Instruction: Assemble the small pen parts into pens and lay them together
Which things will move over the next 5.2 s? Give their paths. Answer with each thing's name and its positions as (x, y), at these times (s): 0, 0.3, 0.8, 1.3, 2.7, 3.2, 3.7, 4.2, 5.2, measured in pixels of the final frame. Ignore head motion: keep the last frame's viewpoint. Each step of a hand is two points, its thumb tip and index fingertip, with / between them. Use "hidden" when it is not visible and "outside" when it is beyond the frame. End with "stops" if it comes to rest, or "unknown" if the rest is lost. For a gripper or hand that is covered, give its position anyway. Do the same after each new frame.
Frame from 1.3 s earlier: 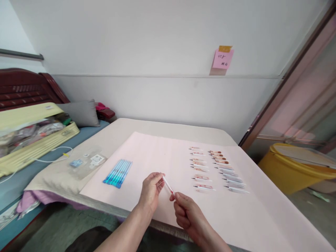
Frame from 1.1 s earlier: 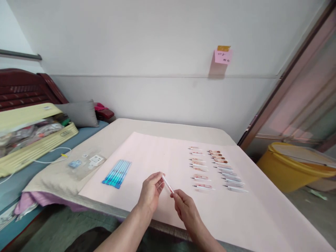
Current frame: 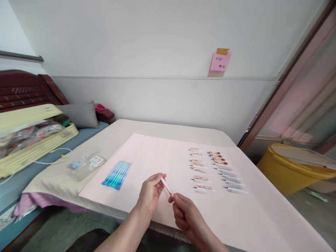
pink and white patterned pen: (167, 188) (169, 186) (169, 185) (169, 184) (129, 170) (129, 173) (128, 176) stops
pale pink pen grip section: (198, 193) (198, 193) (198, 193) (198, 193) (198, 193) (198, 193) hidden hidden (169, 196)
left hand: (161, 176)/(162, 175) (162, 175)/(162, 174) (162, 173)/(164, 172) (163, 173)/(165, 173) (129, 171)/(128, 173) (132, 171)/(129, 175) (158, 181)/(158, 183) (176, 202)/(176, 201) (168, 188)/(167, 189)
right hand: (175, 195)/(172, 202) (174, 194)/(173, 201) (175, 191)/(172, 200) (176, 191)/(173, 200) (189, 183)/(186, 186) (222, 172)/(218, 172) (206, 191)/(202, 190) (203, 188)/(201, 189) (193, 190)/(190, 186)

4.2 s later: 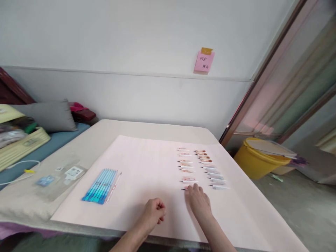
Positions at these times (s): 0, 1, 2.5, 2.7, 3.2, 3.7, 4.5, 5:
pink patterned pen barrel: (193, 188) (193, 188) (193, 188) (193, 188) (193, 188) (174, 194) (162, 200) (161, 200)
pale pink pen grip section: hidden (159, 202) (156, 195) (155, 193) (152, 193) (144, 186) (148, 186) (149, 185)
thin black-tipped pen refill: (190, 190) (187, 194) (163, 202) (162, 201) (161, 202) (152, 192) (155, 194) hidden
left hand: (166, 210)/(166, 210) (158, 195)/(157, 197) (158, 190)/(158, 192) (160, 192)/(161, 195) (157, 191)/(155, 192) (149, 184)/(147, 186) (152, 184)/(154, 187) (152, 183)/(154, 187)
right hand: (191, 191)/(190, 191) (182, 195)/(180, 190) (170, 206)/(164, 207) (167, 205)/(161, 202) (174, 196)/(174, 199) (179, 197)/(176, 197) (166, 202)/(165, 206) (165, 203)/(165, 206)

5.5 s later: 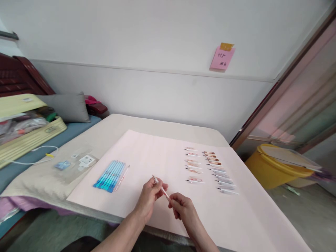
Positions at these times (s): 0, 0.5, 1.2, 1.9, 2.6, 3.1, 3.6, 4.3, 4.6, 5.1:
pale pink pen grip section: (156, 180) (158, 180) (161, 181) (159, 185) stops
left hand: (161, 180)/(163, 183) (162, 180)/(164, 183) (161, 180)/(162, 181) (158, 177)/(159, 181) (157, 177)/(159, 176) (157, 177)/(160, 177) (158, 177)/(160, 177) (157, 178)/(159, 178) (159, 179)/(161, 179) (159, 179)/(161, 179)

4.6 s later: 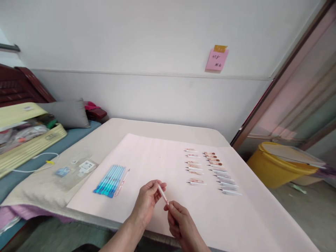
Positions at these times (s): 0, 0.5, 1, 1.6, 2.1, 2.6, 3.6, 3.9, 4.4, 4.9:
pink patterned pen barrel: (166, 202) (167, 202) (167, 203) (168, 201) (167, 203) (167, 199) (123, 187) stops
pale pink pen grip section: (160, 188) (160, 189) (161, 191) (161, 187) (160, 190) (160, 184) (129, 174) stops
left hand: (158, 182)/(160, 182) (158, 182)/(161, 183) (159, 183)/(162, 186) (162, 186)/(162, 181) (157, 182)/(159, 184) (167, 191)/(169, 194) (150, 189)/(151, 182) (149, 190)/(148, 180) (159, 195)/(160, 184) (162, 199)/(164, 189)
right hand: (170, 201)/(167, 209) (170, 201)/(167, 210) (170, 202)/(167, 210) (171, 200)/(168, 208) (170, 202)/(167, 210) (171, 198)/(167, 209) (180, 194)/(178, 196) (180, 194)/(178, 196) (187, 189)/(184, 191) (205, 186)/(203, 179)

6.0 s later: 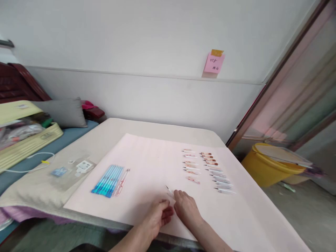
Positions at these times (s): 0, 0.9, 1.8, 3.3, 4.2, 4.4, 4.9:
pink patterned pen barrel: (193, 180) (193, 180) (193, 180) (181, 183) (169, 195) stops
pale pink pen grip section: (169, 190) (152, 184) (160, 191) (150, 184) (153, 184) stops
thin black-tipped pen refill: (175, 198) (169, 195) (168, 198) (160, 190) (161, 189) (161, 190) hidden
left hand: (170, 199)/(169, 201) (154, 182)/(154, 184) (165, 191)/(164, 195) (156, 184)/(153, 185) (158, 183)/(158, 185) (159, 185)/(159, 187) (161, 186)/(161, 188)
right hand: (180, 201)/(176, 198) (180, 200)/(175, 200) (173, 200)/(168, 202) (185, 187)/(184, 189) (176, 198)/(174, 199) (176, 198)/(172, 200) (174, 194)/(173, 197)

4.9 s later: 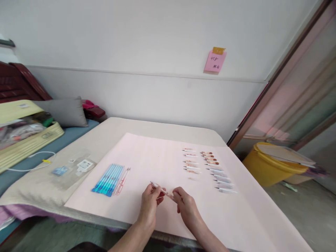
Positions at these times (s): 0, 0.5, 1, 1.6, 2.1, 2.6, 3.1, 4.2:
left hand: (161, 186)/(161, 188) (161, 185)/(162, 188) (162, 185)/(164, 188) (161, 184)/(162, 184) (159, 182)/(159, 180) (158, 182)/(157, 178) stops
right hand: (175, 193)/(173, 197) (172, 194)/(173, 201) (169, 197)/(170, 204) stops

